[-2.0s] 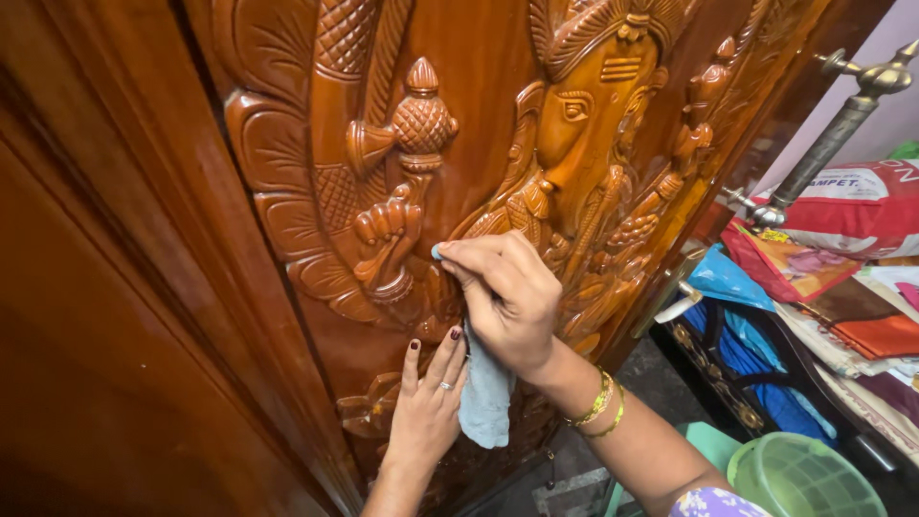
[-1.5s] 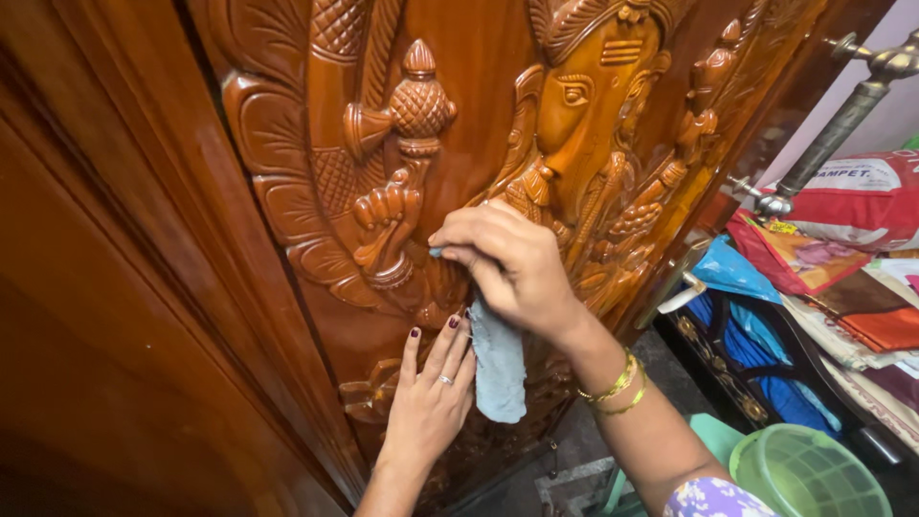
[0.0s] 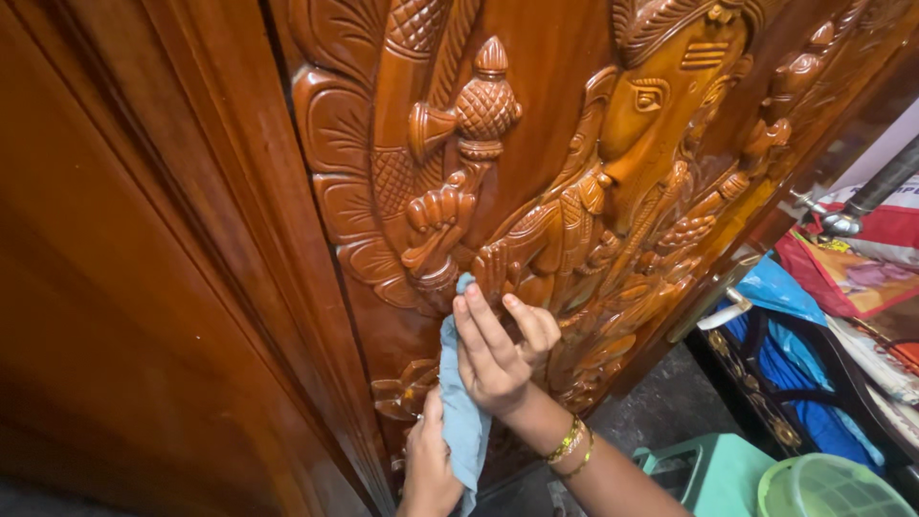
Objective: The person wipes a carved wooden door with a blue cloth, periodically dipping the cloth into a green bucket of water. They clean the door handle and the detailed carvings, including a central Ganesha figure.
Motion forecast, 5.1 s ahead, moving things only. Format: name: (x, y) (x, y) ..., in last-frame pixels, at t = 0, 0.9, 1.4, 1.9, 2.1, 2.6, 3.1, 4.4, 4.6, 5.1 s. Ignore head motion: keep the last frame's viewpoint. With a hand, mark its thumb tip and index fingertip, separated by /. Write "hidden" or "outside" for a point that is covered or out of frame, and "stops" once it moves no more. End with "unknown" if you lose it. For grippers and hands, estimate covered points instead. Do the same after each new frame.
light blue cloth: (461, 409) (452, 391) (463, 420) (496, 374) (490, 381) (491, 420) (499, 386) (501, 420) (503, 421) (512, 436)
left hand: (473, 422)/(453, 380) (452, 423)/(429, 379) (462, 448)/(443, 403) (486, 437)/(472, 373) (478, 435)/(469, 376) (493, 444)/(473, 400) (495, 430)/(477, 377) (486, 473)/(478, 414) (490, 473)/(479, 414) (501, 477)/(491, 419)
right hand: (463, 318)/(459, 300) (458, 312)/(453, 278) (457, 350)/(454, 331) (512, 272)/(525, 250) (505, 292)/(515, 266) (499, 341)/(498, 316) (511, 286)/(520, 252) (504, 326)/(511, 310) (500, 328)/(505, 313) (492, 327)/(494, 311)

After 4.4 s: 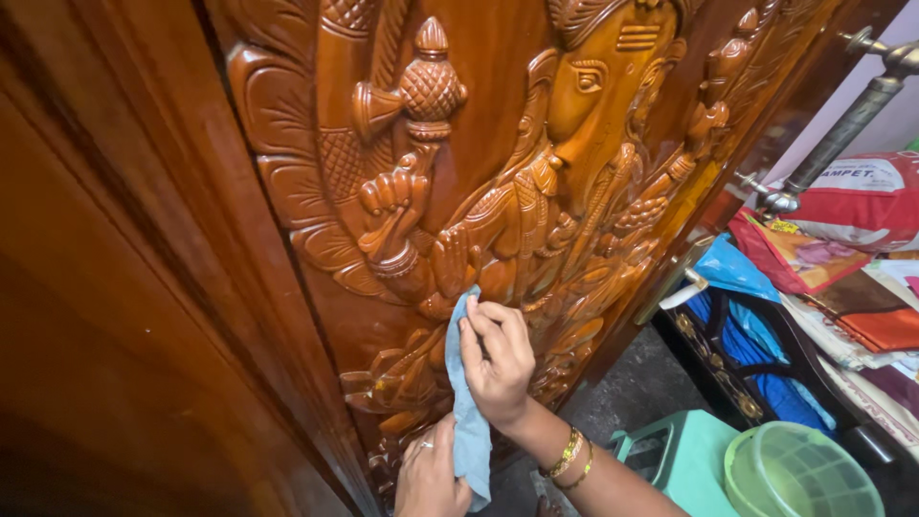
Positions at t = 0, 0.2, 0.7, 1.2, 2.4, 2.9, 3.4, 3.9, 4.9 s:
light blue cloth: (468, 414) (470, 415) (479, 429) (474, 415) (455, 406) (474, 390) (422, 329) (415, 318) (459, 319)
left hand: (458, 468)/(448, 410) (463, 468)/(450, 410) (473, 471)/(461, 414) (472, 473)/(460, 412) (435, 500)/(433, 402) (462, 390)/(454, 380) (444, 345)/(409, 314) (469, 300)/(405, 280) (424, 285)/(401, 277)
right hand: (464, 320)/(469, 303) (459, 322)/(462, 307) (451, 322)/(451, 305) (454, 321)/(458, 300) (463, 356)/(456, 345) (493, 341)/(488, 322) (550, 277)/(554, 268) (539, 308)/(546, 301) (545, 303)/(551, 302)

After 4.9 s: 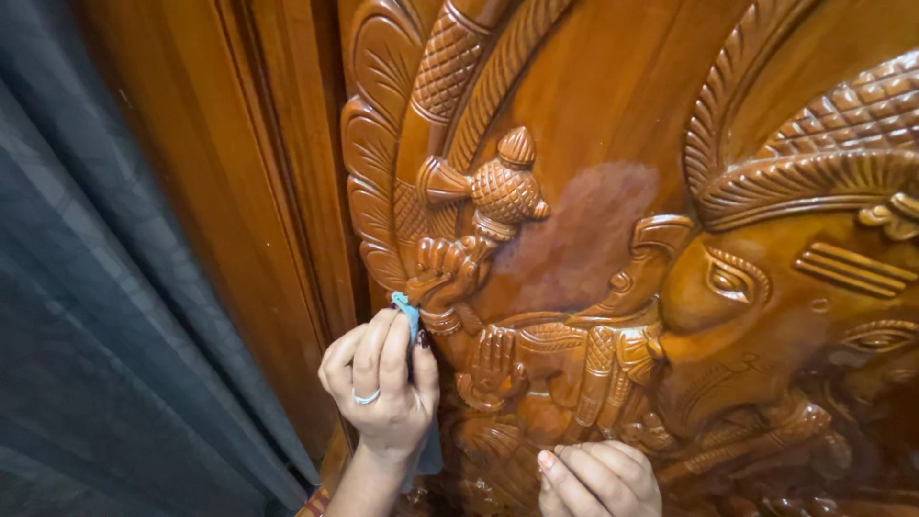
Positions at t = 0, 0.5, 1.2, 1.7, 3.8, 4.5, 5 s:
light blue cloth: (422, 388) (413, 418) (415, 462) (424, 460) (430, 240) (421, 272) (428, 455)
left hand: (422, 336)/(403, 314) (415, 347)/(415, 328) (411, 343)/(412, 301) (425, 353)/(435, 309) (434, 297)/(429, 244) (405, 316)/(414, 272) (423, 380)/(444, 338)
right hand: (547, 453)/(544, 456) (535, 458)/(530, 460) (539, 459)/(534, 459) (538, 458)/(530, 458) outside/(538, 513) (468, 492)/(467, 476) (456, 391)/(485, 344)

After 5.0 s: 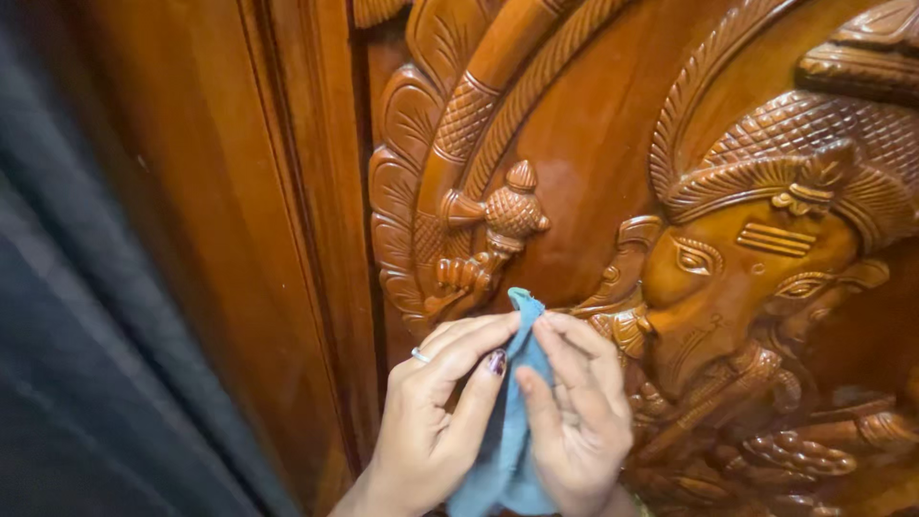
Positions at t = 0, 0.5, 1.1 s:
light blue cloth: (511, 424) (472, 356) (457, 287)
left hand: (498, 359)/(515, 318) (406, 277)/(412, 239) (396, 175)/(398, 112)
right hand: (516, 370)/(542, 323) (516, 225)/(500, 176) (473, 200)/(446, 138)

